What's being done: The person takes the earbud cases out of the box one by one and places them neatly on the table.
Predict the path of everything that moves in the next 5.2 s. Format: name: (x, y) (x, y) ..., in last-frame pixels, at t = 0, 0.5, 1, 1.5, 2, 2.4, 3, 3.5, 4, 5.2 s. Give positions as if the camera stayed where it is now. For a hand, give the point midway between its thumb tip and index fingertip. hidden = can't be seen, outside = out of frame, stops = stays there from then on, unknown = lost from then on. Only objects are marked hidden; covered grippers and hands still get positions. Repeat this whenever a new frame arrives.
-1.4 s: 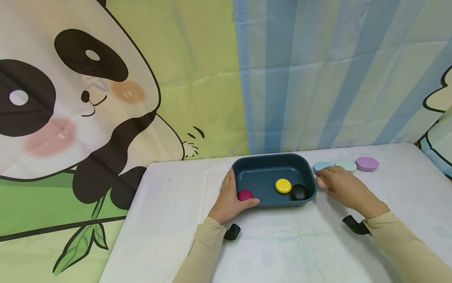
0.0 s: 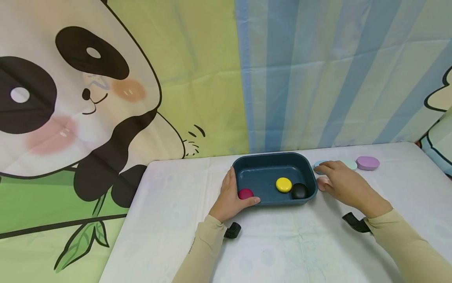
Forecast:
black earbud case: (299, 191) (299, 191) (299, 191) hidden hidden hidden (292, 191) (292, 185) (297, 181) (321, 176)
right hand: (316, 178) (308, 176) (295, 181) (289, 186) (289, 192) (292, 192) (294, 195) (291, 187) (292, 182) (315, 178)

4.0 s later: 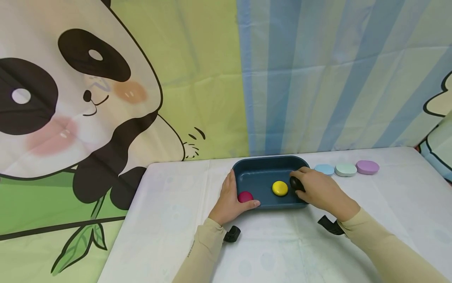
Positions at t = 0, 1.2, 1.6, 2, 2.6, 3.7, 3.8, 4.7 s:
black earbud case: (297, 184) (321, 179) (334, 180) (341, 181) (347, 185) (347, 185) (346, 185) (352, 184)
right hand: (292, 185) (315, 181) (327, 183) (337, 182) (344, 185) (343, 185) (341, 184) (304, 178)

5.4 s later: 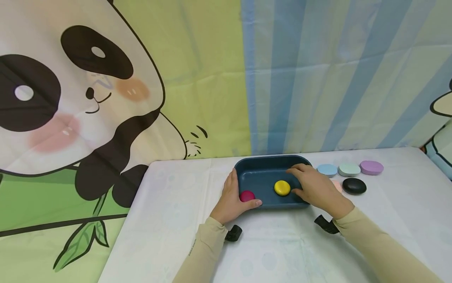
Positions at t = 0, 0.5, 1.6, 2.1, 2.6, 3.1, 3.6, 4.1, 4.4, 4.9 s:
yellow earbud case: (282, 188) (282, 188) (280, 185) (285, 182) (295, 179) (310, 178) (324, 180) (340, 181) (349, 182) (363, 184)
right hand: (289, 183) (280, 187) (277, 188) (280, 184) (289, 182) (306, 181) (319, 183) (336, 185) (344, 185) (360, 187)

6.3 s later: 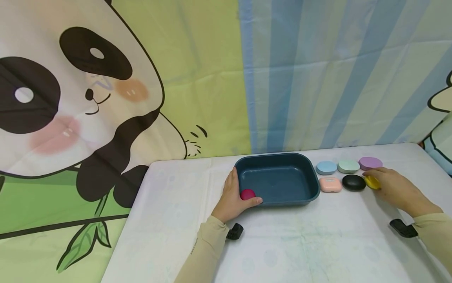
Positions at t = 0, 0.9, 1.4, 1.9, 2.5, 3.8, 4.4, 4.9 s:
magenta earbud case: (248, 194) (248, 194) (248, 194) (248, 194) (248, 194) (246, 194) (246, 192) (253, 186)
right hand: (369, 184) (337, 173) (304, 173) (279, 177) (257, 184) (244, 194) (242, 195) (247, 188)

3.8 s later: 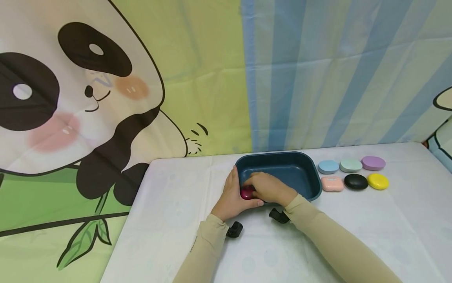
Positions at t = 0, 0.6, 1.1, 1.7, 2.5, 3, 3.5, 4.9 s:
magenta earbud case: (247, 193) (247, 191) (254, 185) (268, 181) (291, 179) (313, 180) (332, 185) (335, 204)
right hand: (245, 193) (242, 194) (248, 187) (263, 183) (286, 182) (309, 183) (328, 188) (331, 206)

